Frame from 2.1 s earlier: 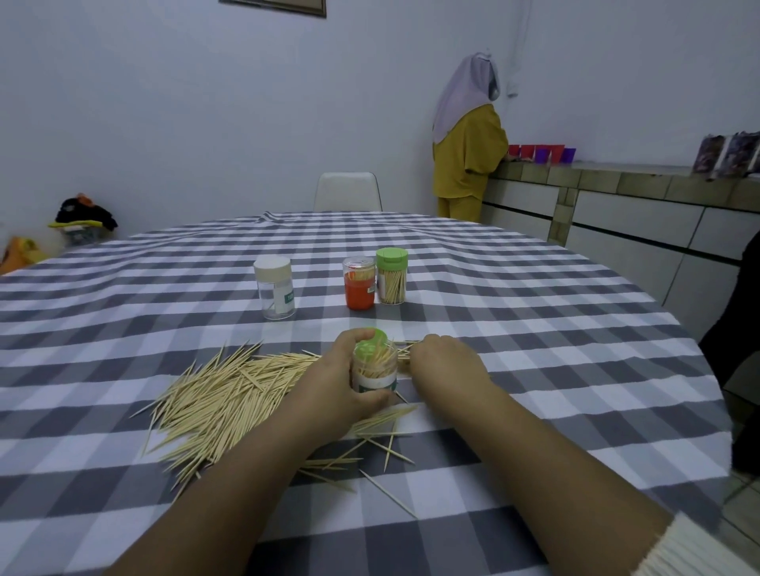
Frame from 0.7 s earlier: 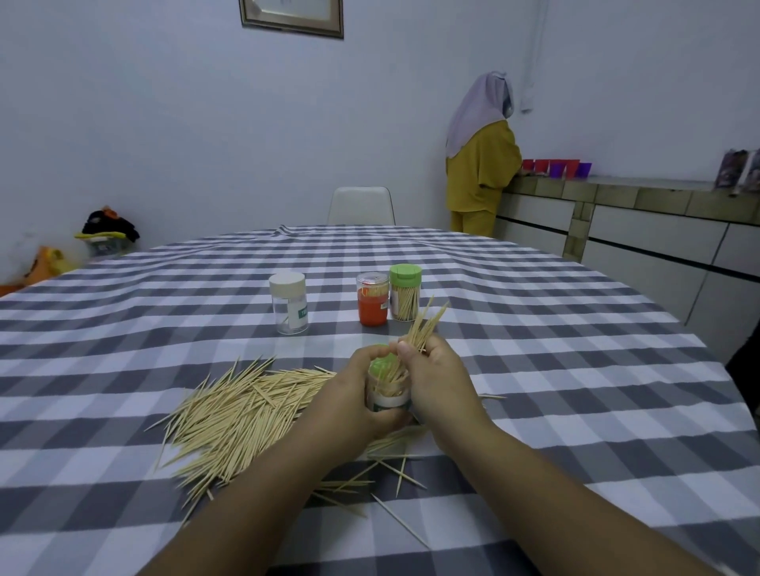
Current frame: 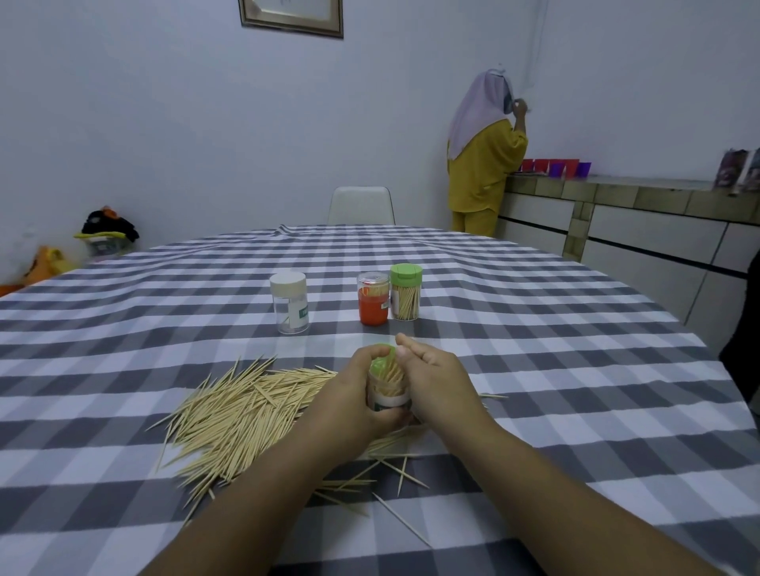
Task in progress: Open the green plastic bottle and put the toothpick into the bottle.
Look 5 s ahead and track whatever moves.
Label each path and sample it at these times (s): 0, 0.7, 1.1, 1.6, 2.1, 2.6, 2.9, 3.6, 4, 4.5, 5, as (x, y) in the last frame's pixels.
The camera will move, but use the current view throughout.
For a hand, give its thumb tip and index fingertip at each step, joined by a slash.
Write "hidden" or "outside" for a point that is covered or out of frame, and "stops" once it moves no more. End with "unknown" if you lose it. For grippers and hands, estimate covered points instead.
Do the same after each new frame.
clear open toothpick bottle: (388, 387) (383, 386) (371, 387) (369, 390) (368, 388) (368, 389) (368, 390) (371, 389) stops
small bunch of wooden toothpicks: hidden (444, 391) (418, 388) (423, 390) (413, 388) (400, 388) (401, 383) (420, 337) (426, 314) (393, 343) (379, 364)
left hand: (414, 409)/(393, 341) (408, 414)/(387, 346) (396, 413)/(377, 346) (394, 413)/(376, 347) (394, 413)/(375, 346) (394, 414)/(375, 346) (393, 416)/(375, 347) (395, 412)/(375, 346) (401, 401)/(374, 340) stops
right hand: (398, 341)/(393, 328) (478, 395)/(455, 387) (438, 394)/(428, 407) (413, 355)/(421, 343) (424, 368)/(410, 373) (393, 386)/(400, 393) (416, 392)/(405, 380) (421, 347)/(411, 353) (424, 303)/(410, 300) (395, 324)/(380, 327) (387, 334)/(368, 334)

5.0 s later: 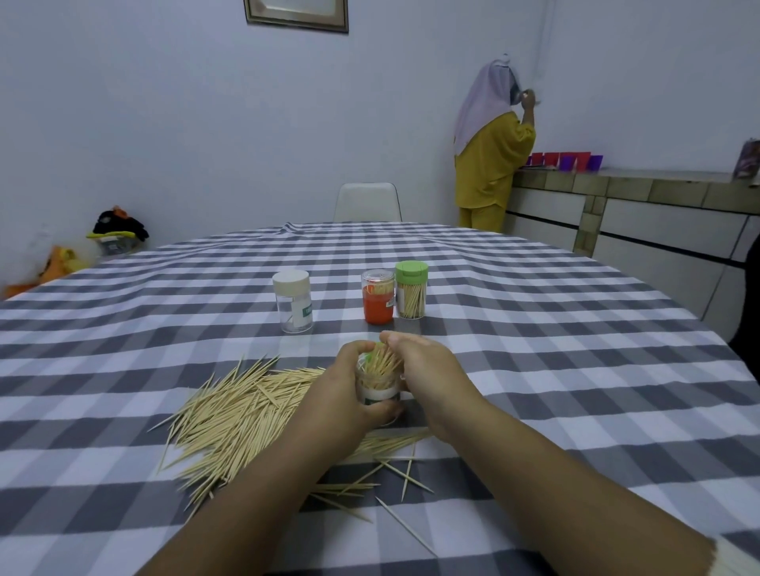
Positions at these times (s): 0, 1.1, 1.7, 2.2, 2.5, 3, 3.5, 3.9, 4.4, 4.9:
clear open toothpick bottle: (380, 386) (370, 387) (347, 386) (336, 385) (336, 387) (337, 387) (337, 386) (353, 385) (367, 385) (371, 384)
small bunch of wooden toothpicks: hidden (420, 388) (394, 404) (380, 416) (374, 413) (387, 404) (390, 395) (411, 354) (405, 326) (400, 322)
left hand: (404, 401)/(380, 338) (394, 408)/(374, 343) (372, 409)/(352, 342) (360, 406)/(340, 341) (358, 407)/(341, 343) (362, 408)/(340, 344) (362, 410)/(342, 345) (381, 403)/(355, 342) (398, 404)/(370, 342) (398, 403)/(372, 341)
right hand: (391, 333)/(372, 333) (441, 393)/(427, 391) (414, 405)/(394, 409) (373, 472)/(378, 423) (365, 437)/(371, 429) (412, 412)/(408, 403) (413, 402)/(406, 390) (402, 345)/(395, 360) (411, 308)/(395, 312) (397, 312)/(383, 312)

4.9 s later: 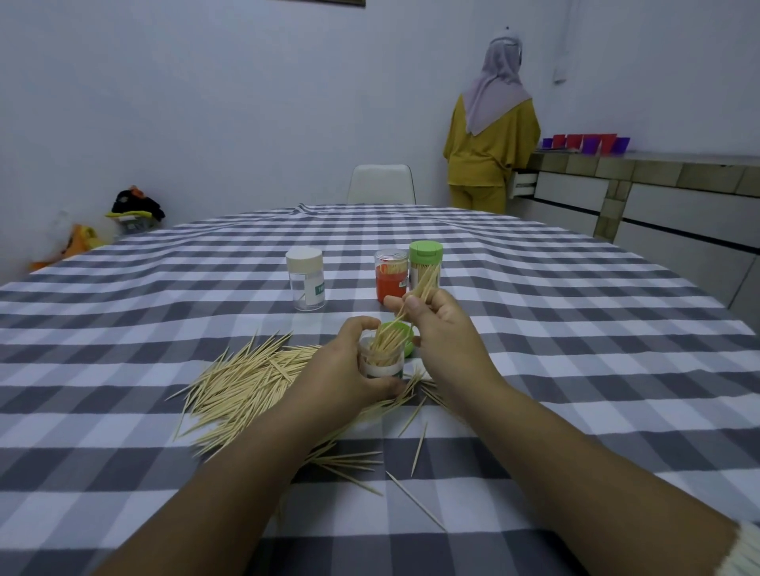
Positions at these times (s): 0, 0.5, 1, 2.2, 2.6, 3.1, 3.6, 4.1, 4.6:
clear open toothpick bottle: (382, 362) (385, 363) (384, 362) (377, 370) (371, 368) (372, 370) (372, 370) (368, 372) (355, 380)
small bunch of wooden toothpicks: (413, 300) (411, 308) (391, 343) hidden hidden hidden hidden hidden hidden
small bunch of wooden toothpicks: hidden hidden hidden hidden (328, 362) (332, 361) (323, 347) (312, 315) (313, 295)
left hand: (409, 382)/(385, 319) (414, 384)/(389, 321) (413, 384)/(389, 321) (315, 352)/(317, 331) (338, 374)/(328, 348) (324, 358)/(332, 353) (323, 340)/(329, 341) (321, 303)/(314, 289) (318, 275)/(313, 259)
right hand: (411, 290)/(397, 290) (407, 294)/(386, 288) (407, 295)/(399, 269) (360, 361)/(377, 300) (354, 365)/(371, 308) (353, 367)/(371, 310) (355, 370)/(371, 313) (348, 372)/(365, 314) (333, 377)/(351, 317)

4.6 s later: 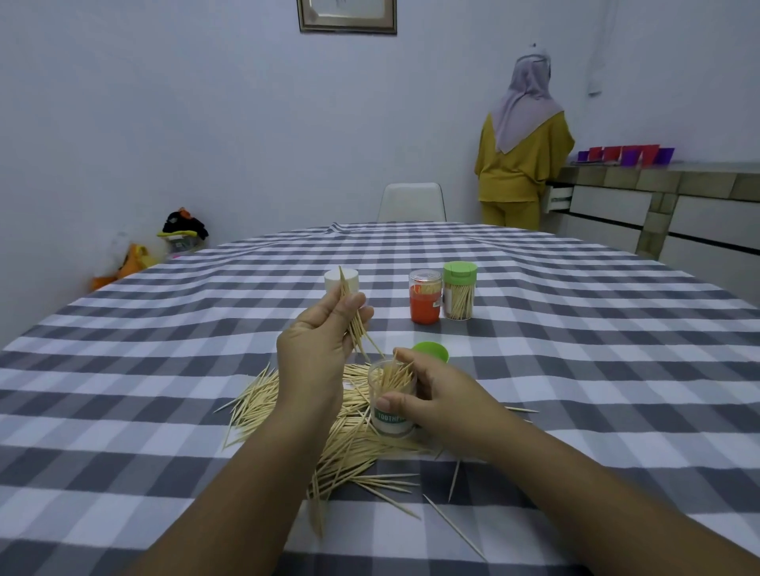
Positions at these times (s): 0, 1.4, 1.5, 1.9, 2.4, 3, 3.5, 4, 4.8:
clear open toothpick bottle: (392, 400) (399, 394) (406, 392) (407, 390) (408, 392) (423, 394) (417, 394) (408, 395) (408, 397)
small bunch of wooden toothpicks: (354, 317) (395, 342) (397, 344) (408, 358) hidden hidden hidden hidden hidden
small bunch of wooden toothpicks: hidden hidden hidden hidden hidden (387, 381) (364, 333) (343, 323) (379, 329)
left hand: (360, 298)/(353, 282) (404, 331)/(403, 317) (403, 336)/(405, 321) (405, 330)/(414, 332) (384, 378)/(375, 346) (371, 396)/(395, 380) (371, 330)/(373, 313) (350, 314)/(349, 300) (383, 324)/(385, 312)
right hand: (372, 396)/(388, 338) (380, 391)/(392, 345) (385, 387)/(400, 338) (386, 384)/(397, 330) (388, 387)/(408, 332) (405, 392)/(413, 343) (398, 390)/(411, 337) (388, 391)/(402, 336) (388, 393)/(402, 334)

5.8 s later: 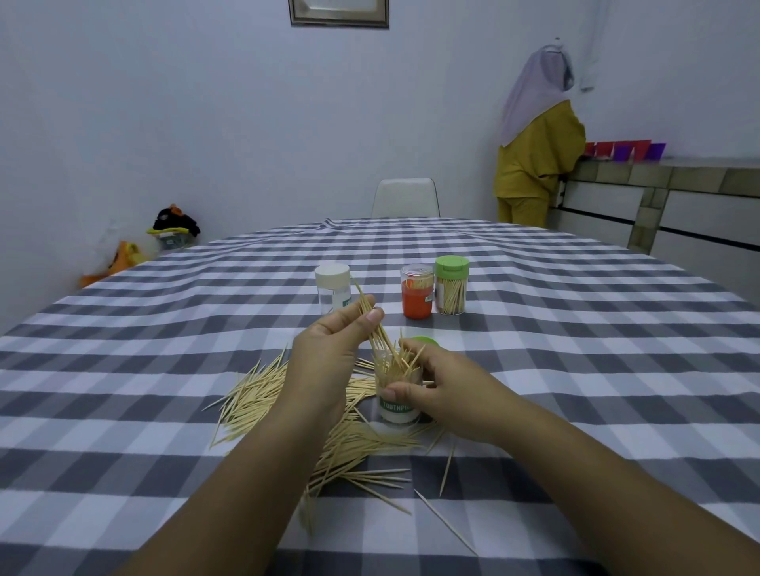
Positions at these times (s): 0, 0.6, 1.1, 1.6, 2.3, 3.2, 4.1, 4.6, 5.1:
small bunch of wooden toothpicks: (374, 324) (392, 341) (399, 356) hidden hidden hidden hidden hidden hidden
left hand: (379, 313)/(378, 303) (394, 335)/(398, 327) (382, 313)/(386, 316) (385, 321)/(384, 308) (382, 332)/(402, 314) (404, 334)/(406, 308) (338, 374)/(337, 351) (319, 383)/(303, 389) (315, 404)/(317, 377)
right hand: (379, 386)/(390, 332) (378, 387)/(385, 334) (379, 387)/(391, 329) (375, 390)/(399, 322) (378, 388)/(399, 323) (384, 418)/(383, 369) (378, 410)/(390, 363) (371, 414)/(376, 357) (371, 415)/(377, 356)

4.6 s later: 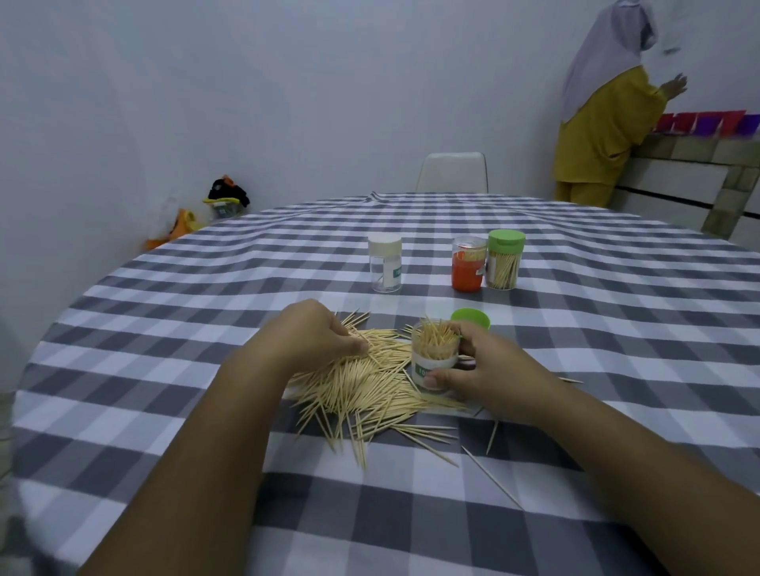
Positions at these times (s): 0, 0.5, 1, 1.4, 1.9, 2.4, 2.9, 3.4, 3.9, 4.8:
small bunch of wooden toothpicks: (359, 341) (364, 349) (380, 309) (376, 286) (404, 287) (426, 308) (427, 325) (427, 327) (430, 337) hidden
left hand: (371, 344)/(355, 348) (366, 363)/(367, 339) (378, 315)/(379, 296) (377, 285)/(374, 265) (407, 282)/(406, 266) (433, 315)/(437, 306) (426, 304)/(436, 299) (412, 356)/(439, 321) (442, 374)/(448, 340) (453, 362)/(456, 309)
right hand: (421, 375)/(427, 324) (420, 376)/(427, 323) (420, 377)/(428, 321) (418, 379)/(424, 323) (406, 384)/(412, 332) (415, 374)/(426, 329) (430, 329)/(449, 288) (426, 330)/(447, 275) (432, 310)/(416, 286) (432, 314)/(429, 300)

